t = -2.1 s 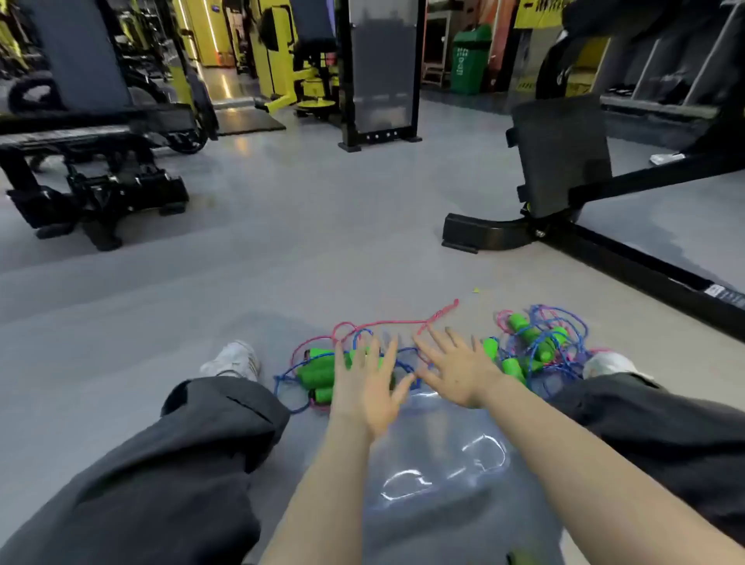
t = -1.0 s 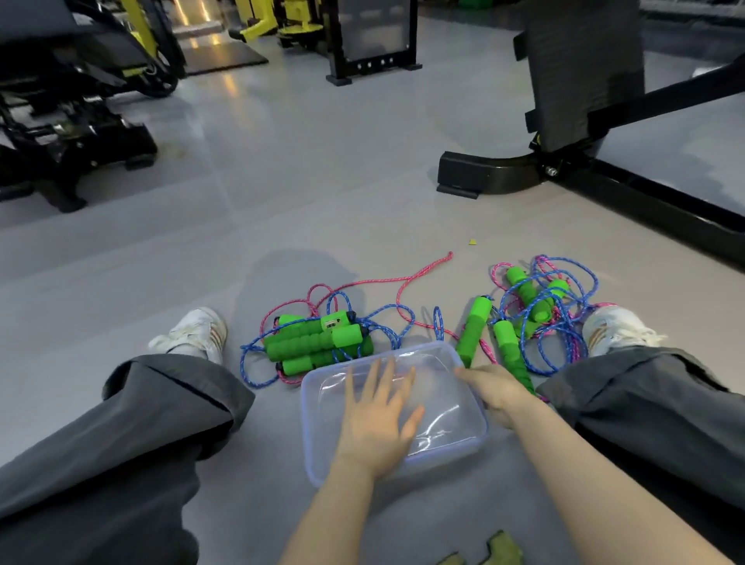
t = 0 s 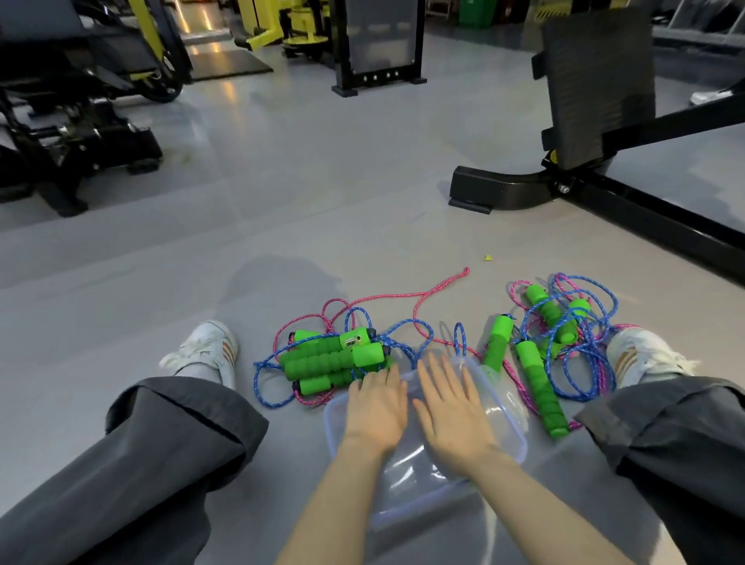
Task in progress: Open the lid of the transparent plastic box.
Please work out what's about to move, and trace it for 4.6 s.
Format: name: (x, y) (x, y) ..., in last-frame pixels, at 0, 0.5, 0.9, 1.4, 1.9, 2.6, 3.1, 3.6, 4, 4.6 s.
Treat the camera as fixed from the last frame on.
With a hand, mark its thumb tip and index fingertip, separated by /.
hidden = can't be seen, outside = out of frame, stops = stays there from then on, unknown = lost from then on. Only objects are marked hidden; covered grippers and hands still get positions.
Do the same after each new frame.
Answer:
clear lid with blue seal: (425, 437) (436, 442) (437, 449) (438, 445) (431, 424) (436, 431) (434, 430) (429, 359) (445, 318) (440, 321)
transparent plastic box: (425, 444) (436, 450) (438, 459) (440, 460) (433, 441) (434, 451) stops
left hand: (398, 386)/(391, 388) (391, 391)/(386, 406) (397, 421)/(392, 415) (389, 430)/(364, 410) (453, 462)/(401, 442) (355, 415)/(357, 430) (346, 416)/(322, 411) (360, 349)/(350, 341) (400, 372)/(409, 354) (359, 345)/(327, 311)
right hand: (421, 387)/(426, 374) (486, 397)/(505, 384) (496, 410)/(499, 440) (486, 411)/(501, 376) (460, 398)/(473, 384) (440, 424)/(447, 365) (443, 398)/(463, 357) (526, 330)/(522, 333) (505, 277)/(493, 290) (528, 307)/(521, 303)

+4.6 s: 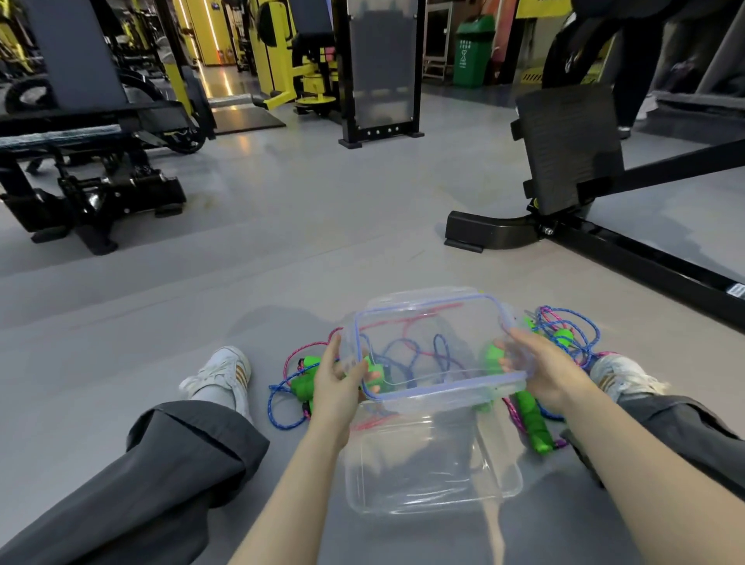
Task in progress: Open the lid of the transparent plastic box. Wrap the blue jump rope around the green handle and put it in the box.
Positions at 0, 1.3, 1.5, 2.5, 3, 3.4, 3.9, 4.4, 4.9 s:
clear lid with blue seal: (435, 346) (479, 334) (462, 338) (435, 491) (429, 478) stops
transparent plastic box: (431, 452) (404, 301) (430, 323) (429, 468) stops
blue jump rope with green handles: (338, 379) (338, 379) (338, 379) (338, 379) (338, 379) (338, 379) (322, 353) (324, 353) (327, 327)
left hand: (365, 363)/(337, 335) (307, 325)/(320, 344) (336, 317)/(341, 322) (371, 438)/(364, 459) (375, 425)/(330, 403) (347, 380)/(337, 351) (339, 383)/(330, 355) (341, 391)/(342, 364) (345, 364)/(356, 337)
right hand: (509, 331)/(503, 328) (544, 330)/(555, 324) (528, 322)/(527, 316) (499, 424)/(496, 447) (486, 408)/(500, 402) (395, 368)/(393, 339) (360, 387)/(337, 355) (365, 392)/(354, 359) (375, 367)/(360, 331)

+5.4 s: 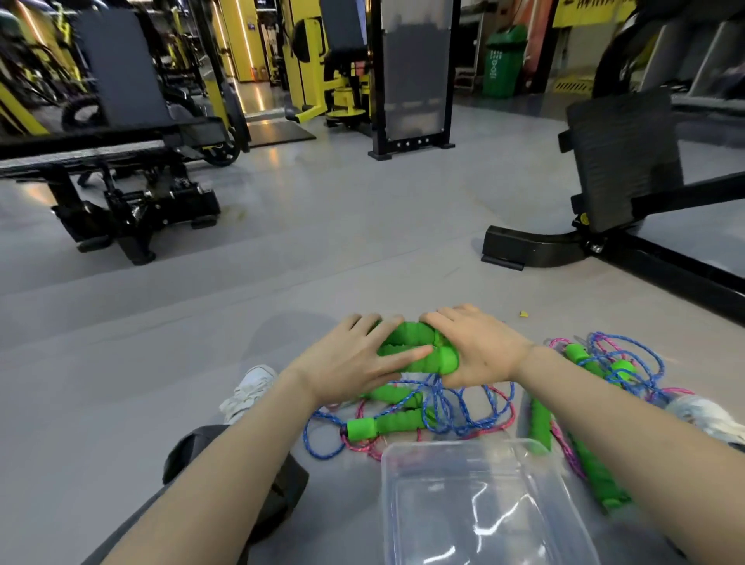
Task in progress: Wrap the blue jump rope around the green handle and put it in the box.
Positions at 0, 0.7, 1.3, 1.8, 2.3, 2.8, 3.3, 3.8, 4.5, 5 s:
blue jump rope with green handles: (417, 348) (445, 356) (446, 379) (447, 375) (446, 373) (414, 281) (395, 312) (452, 354) (479, 322) (424, 308)
left hand: (402, 369)/(426, 340) (414, 380)/(446, 364) (412, 385)/(441, 381) (409, 383)/(444, 381) (400, 379)/(434, 380) (388, 317)/(401, 289) (335, 339)/(385, 321) (408, 365)/(438, 360) (418, 355)/(466, 332) (361, 343)/(413, 318)
right hand: (442, 378)/(424, 327) (475, 384)/(452, 332) (478, 406)/(446, 352) (480, 402)/(451, 347) (461, 355)/(444, 348) (499, 283)/(480, 308) (459, 338)/(482, 350) (467, 321)/(493, 332) (487, 331)/(495, 341) (472, 352)/(473, 358)

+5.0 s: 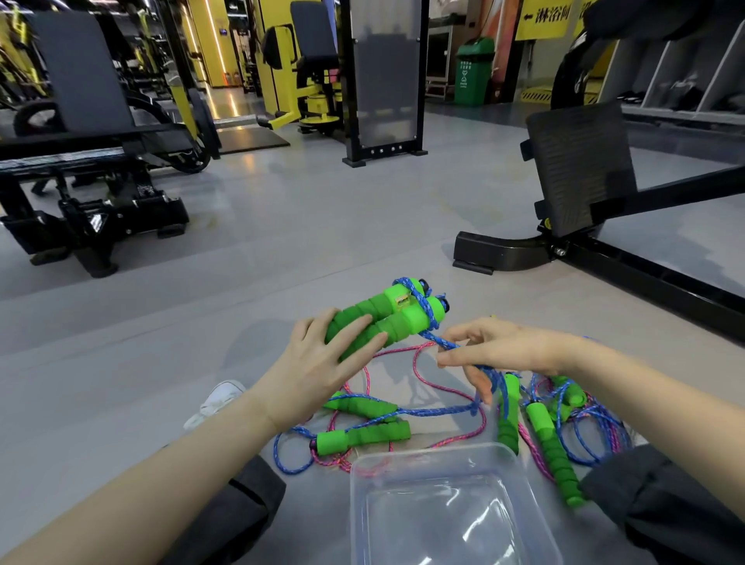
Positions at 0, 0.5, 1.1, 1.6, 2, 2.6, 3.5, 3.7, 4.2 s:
blue jump rope with green handles: (384, 318) (407, 352) (456, 330) (389, 292) (384, 307) (437, 350) (393, 285) (381, 282) (428, 326)
left hand: (325, 354)/(375, 328) (362, 360)/(394, 356) (396, 351)/(438, 337) (332, 324)/(377, 301) (347, 331)/(377, 317) (390, 359)/(420, 356) (336, 320)/(383, 295) (333, 312)/(375, 288) (387, 339)/(421, 335)
right hand: (432, 360)/(435, 366) (437, 314)/(447, 319) (487, 338)/(490, 331) (437, 337)/(444, 351) (459, 343)/(450, 348) (459, 282)/(456, 278) (440, 358)/(446, 359) (451, 342)/(441, 345) (472, 300)/(444, 296)

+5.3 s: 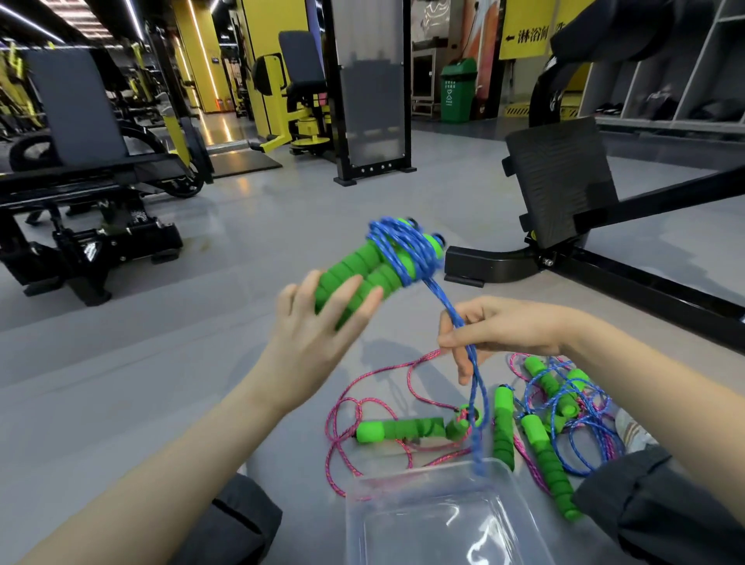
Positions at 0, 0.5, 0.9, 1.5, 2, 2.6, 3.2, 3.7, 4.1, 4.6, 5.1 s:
blue jump rope with green handles: (378, 267) (338, 264) (352, 285) (448, 372) (433, 309) (386, 310) (410, 340) (410, 329) (420, 343) (419, 344) (426, 375)
left hand: (332, 304)/(367, 280) (295, 309)/(330, 274) (339, 319)/(344, 288) (406, 386)/(437, 381) (381, 341)/(416, 316) (346, 340)/(379, 316) (363, 358)/(406, 347) (367, 351)/(411, 335) (378, 364)/(416, 346) (388, 380)/(413, 344) (406, 388)/(418, 369)
right hand: (437, 345)/(449, 351) (426, 316)/(436, 333) (423, 334)/(445, 351) (449, 295)/(467, 303) (459, 324)/(477, 341) (439, 323)/(441, 339) (437, 325)/(433, 315) (458, 349)/(440, 302) (458, 334)/(437, 313) (450, 372)/(425, 328) (459, 378)/(444, 347)

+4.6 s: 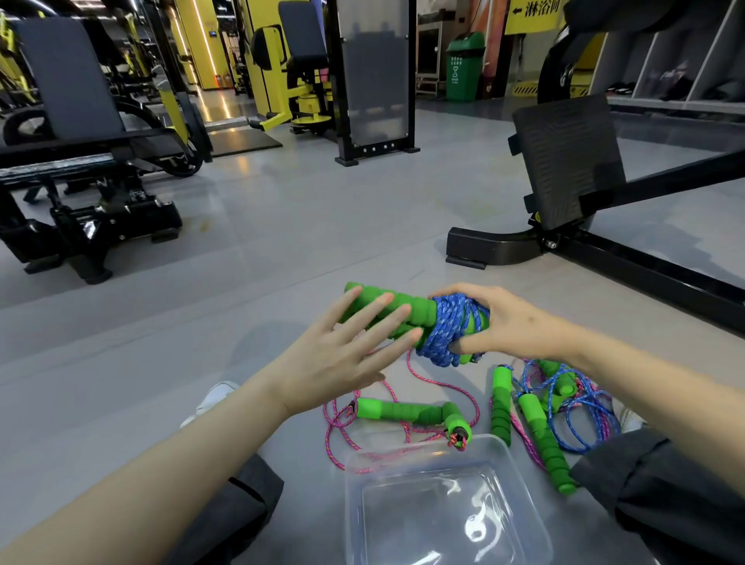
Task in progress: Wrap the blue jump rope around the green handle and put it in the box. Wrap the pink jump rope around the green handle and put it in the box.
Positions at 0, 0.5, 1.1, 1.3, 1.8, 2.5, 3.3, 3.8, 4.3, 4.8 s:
blue jump rope with green handles: (419, 320) (426, 352) (449, 410) (455, 414) (444, 419) (440, 499) (437, 494) (438, 488) (432, 492) (432, 492)
pink jump rope with green handles: (416, 415) (416, 415) (416, 415) (416, 415) (416, 415) (416, 415) (416, 415) (416, 415) (409, 395) (410, 339)
left hand: (387, 356)/(413, 320) (406, 363)/(418, 345) (428, 442)/(433, 411) (435, 446)/(443, 413) (389, 436)/(430, 413) (409, 516)/(431, 500) (407, 506)/(438, 469) (428, 500)/(425, 465) (378, 389)/(378, 373) (383, 362)/(377, 358)
right hand: (450, 347)/(425, 304) (459, 355)/(445, 324) (486, 411)/(471, 401) (476, 430)/(464, 412) (520, 382)/(484, 406) (445, 475)/(464, 478) (464, 537)/(453, 467) (463, 461)/(461, 453) (438, 407)/(447, 408) (438, 355)/(440, 339)

